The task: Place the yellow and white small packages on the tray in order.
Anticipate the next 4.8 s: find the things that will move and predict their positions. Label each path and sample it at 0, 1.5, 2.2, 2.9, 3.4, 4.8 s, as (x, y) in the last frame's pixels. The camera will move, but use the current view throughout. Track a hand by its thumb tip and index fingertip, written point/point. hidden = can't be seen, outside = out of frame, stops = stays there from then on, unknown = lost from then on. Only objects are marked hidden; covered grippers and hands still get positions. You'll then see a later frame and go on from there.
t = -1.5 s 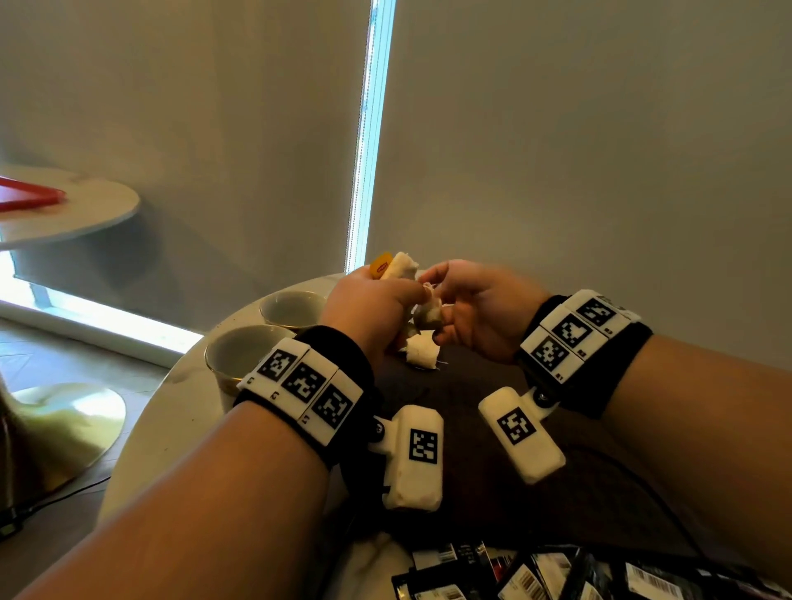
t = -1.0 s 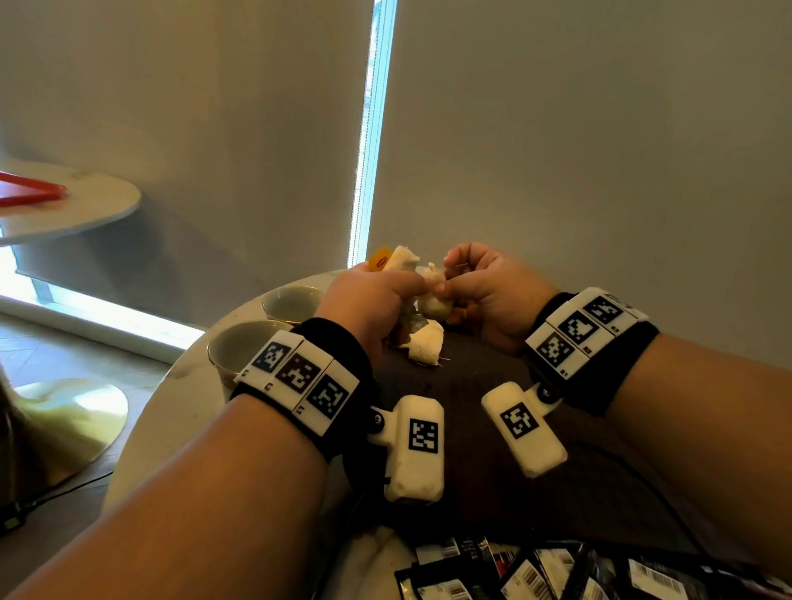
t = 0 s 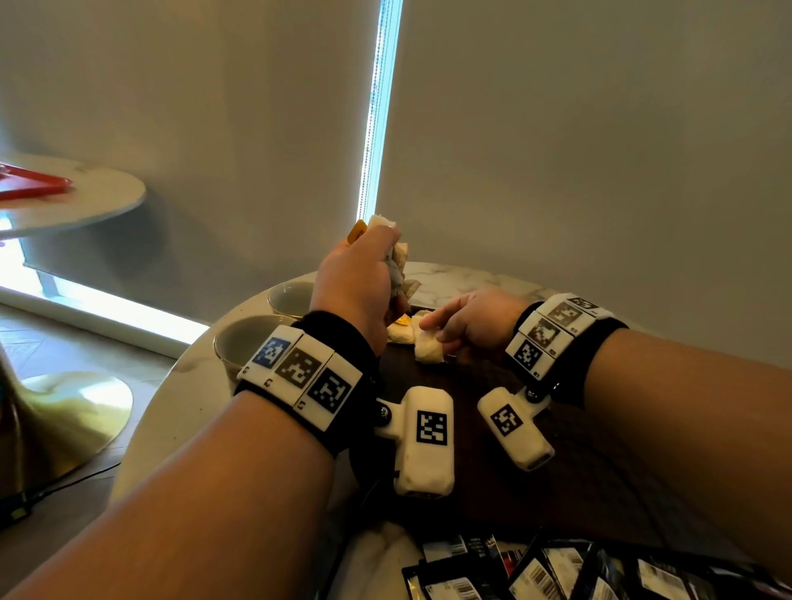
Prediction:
bunch of small tea bags: (395, 260) (424, 311) (419, 309) (390, 260) (380, 259) (380, 257)
tea bag with yellow tag: (370, 230) (427, 271) (443, 271) (441, 287) (395, 327) (398, 333)
left hand: (393, 233)/(394, 247) (416, 257)/(444, 277) (430, 268)/(427, 273) (371, 213)/(404, 237) (346, 204)/(394, 227) (342, 206)/(394, 227)
right hand: (447, 343)/(427, 334) (434, 271)/(435, 266) (448, 285)/(472, 272) (451, 294)/(440, 278) (418, 325)/(395, 318) (420, 314)/(403, 312)

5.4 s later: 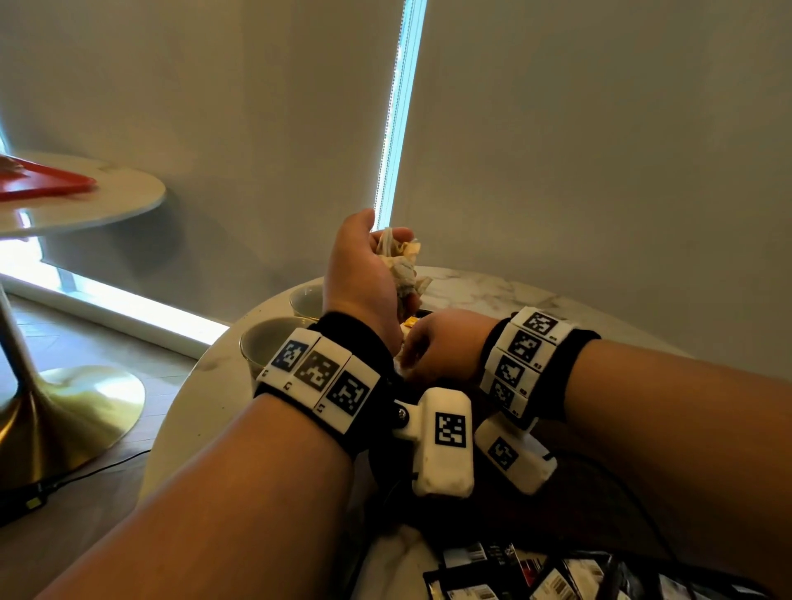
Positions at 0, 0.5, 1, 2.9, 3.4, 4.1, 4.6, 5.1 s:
bunch of small tea bags: (402, 265) (401, 265) (402, 265) (396, 265) (398, 267) (424, 297) (423, 305) (420, 319)
tea bag with yellow tag: hidden hidden hidden hidden hidden hidden (450, 282) (465, 297)
left hand: (369, 213)/(417, 235) (368, 211)/(415, 234) (365, 212)/(414, 235) (353, 211)/(406, 232) (361, 218)/(408, 237) (410, 251)/(445, 262) (421, 258)/(434, 274) (438, 264)/(438, 284)
right hand: (401, 376)/(398, 364) (407, 353)/(412, 353) (407, 364)/(403, 357) (413, 315)/(409, 315) (407, 327)/(406, 330) (436, 296)/(435, 288) (458, 287)/(456, 279) (464, 297)/(457, 287)

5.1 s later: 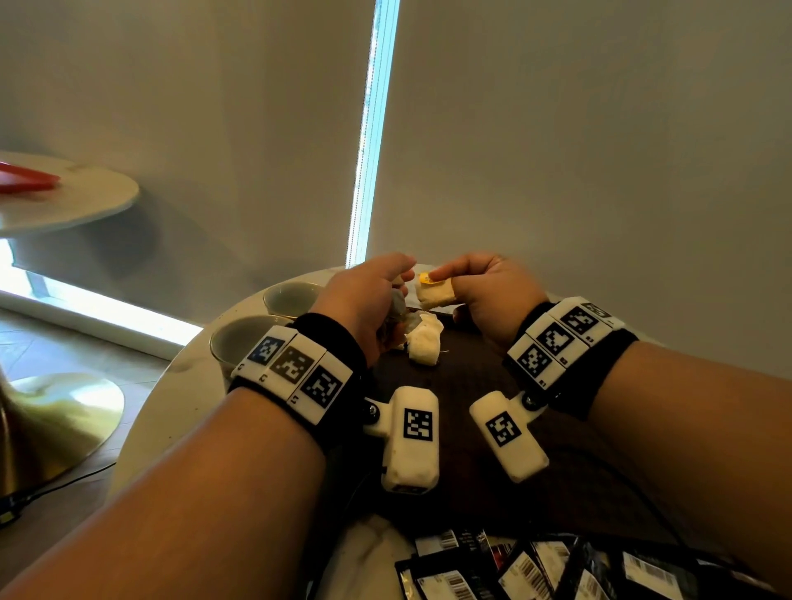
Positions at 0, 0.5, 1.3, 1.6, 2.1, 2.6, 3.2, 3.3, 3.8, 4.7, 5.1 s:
bunch of small tea bags: (396, 313) (402, 323) (367, 260) (365, 261) (367, 263) (370, 264) (403, 290) (406, 294) (405, 317) (370, 279) (370, 277)
tea bag with yellow tag: (434, 289) (430, 289) (386, 327) (375, 333) (387, 339) (387, 339) (387, 339) (387, 339) (387, 339) (387, 339) hidden
tea bag with yellow tag: hidden hidden hidden hidden hidden hidden (401, 259) (406, 261) (432, 274) (409, 316) (383, 334)
left hand: (412, 259)/(413, 278) (419, 276)/(415, 284) (342, 213)/(380, 227) (342, 214)/(381, 229) (342, 216)/(383, 229) (341, 218)/(386, 232) (404, 267)/(398, 239) (412, 272)/(395, 250) (416, 286)/(415, 278) (348, 223)/(367, 226) (340, 217)/(364, 227)
right hand: (438, 291)/(430, 280) (440, 276)/(438, 261) (414, 329)/(395, 326) (419, 342)/(386, 339) (414, 317)/(394, 310) (389, 326)/(376, 329) (444, 262)/(439, 273) (441, 256)/(435, 272) (439, 270)/(440, 266) (419, 304)/(420, 308) (394, 316)/(403, 320)

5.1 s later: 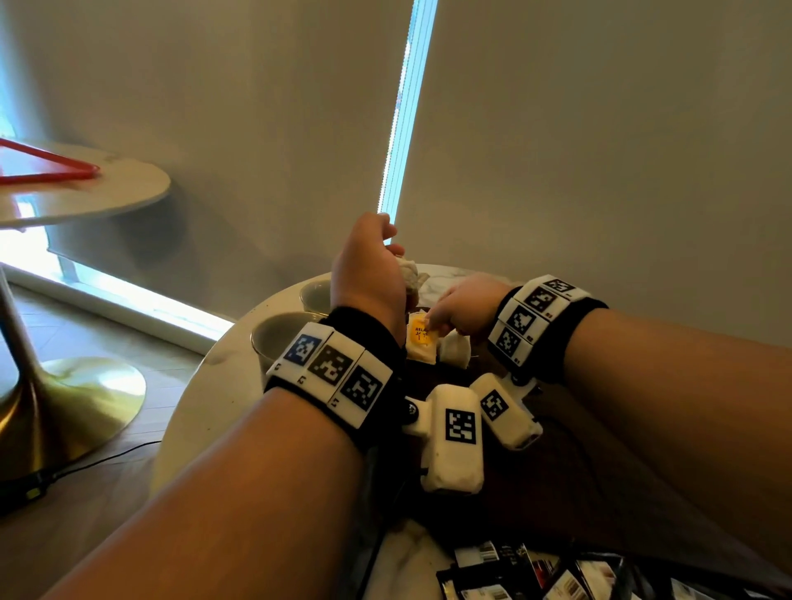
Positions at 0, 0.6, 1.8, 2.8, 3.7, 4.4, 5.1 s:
bunch of small tea bags: (410, 278) (412, 282) (433, 316) (442, 319) (430, 299) (426, 296) (423, 297)
white tea bag: hidden hidden (435, 294) (475, 288) (479, 311) (456, 354) (455, 352)
left hand: (383, 217)/(406, 228) (378, 219)/(404, 232) (412, 230)/(433, 261) (466, 274)/(463, 279) (434, 247)/(441, 246) (409, 236)/(425, 243) (406, 239)/(422, 245)
right hand: (426, 319)/(434, 323) (436, 309)/(435, 306) (446, 299)/(447, 286) (477, 284)/(453, 294) (486, 317)/(483, 310) (476, 346)/(473, 341) (462, 353)/(451, 354)

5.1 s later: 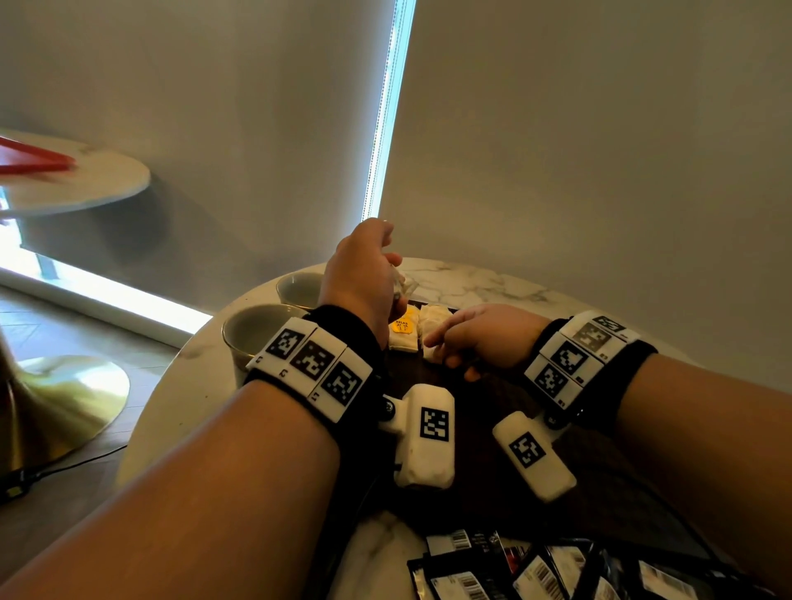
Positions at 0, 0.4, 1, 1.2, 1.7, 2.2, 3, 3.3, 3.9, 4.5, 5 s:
bunch of small tea bags: (401, 288) (402, 284) (404, 286) (407, 287) (419, 303) (424, 310) (419, 309) (410, 302) (405, 297) (404, 298) (409, 293)
white tea bag: hidden hidden hidden hidden (414, 283) (441, 274) (447, 280) (458, 302) (438, 355) stops
left hand: (383, 230)/(399, 236) (384, 234)/(399, 240) (392, 243)/(402, 246) (392, 244)/(404, 247) (400, 240)/(420, 256) (428, 272)/(438, 261) (436, 265)/(433, 269) (412, 250)/(417, 250) (397, 246)/(411, 249) (392, 243)/(409, 246) (381, 237)/(410, 251)
right hand: (442, 345)/(431, 346) (450, 323)/(447, 327) (457, 301)/(451, 320) (450, 284)/(452, 288) (424, 281)/(428, 281) (456, 274)/(445, 286) (443, 297)/(440, 280) (455, 324)/(455, 304) (444, 362)/(445, 351) (441, 341)/(436, 348) (449, 304)/(448, 302)

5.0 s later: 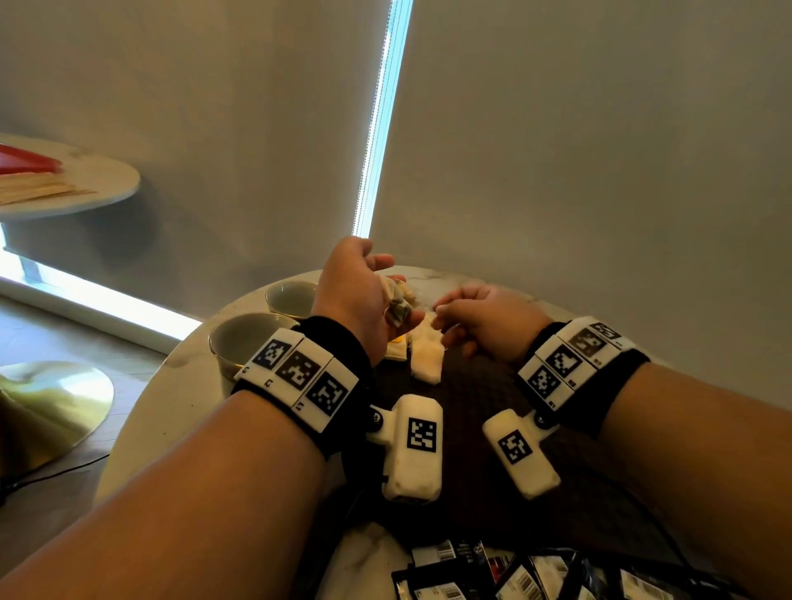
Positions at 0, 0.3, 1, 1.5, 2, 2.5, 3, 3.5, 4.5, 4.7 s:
bunch of small tea bags: (397, 303) (408, 323) (412, 318) (413, 325) (410, 317) (401, 306) (392, 295) (395, 297) (399, 297) (409, 299)
white tea bag: hidden (405, 302) (438, 275) (431, 288) (431, 296) (444, 306) (425, 365) (427, 372) stops
left hand: (370, 248)/(399, 261) (386, 245)/(417, 270) (415, 274)/(423, 280) (417, 277)/(419, 276) (425, 276)/(425, 276) (390, 250)/(400, 256) (377, 245)/(390, 255) (378, 245)/(392, 254) (387, 256)/(399, 261) (386, 248)/(406, 260)
right hand: (437, 314)/(436, 312) (411, 302)/(417, 288) (448, 285)/(448, 276) (437, 295)/(445, 295) (446, 318)/(432, 299) (454, 319)/(440, 294) (445, 379)/(425, 356) (451, 350)/(441, 352) (439, 343)/(428, 344) (443, 304)/(439, 283)

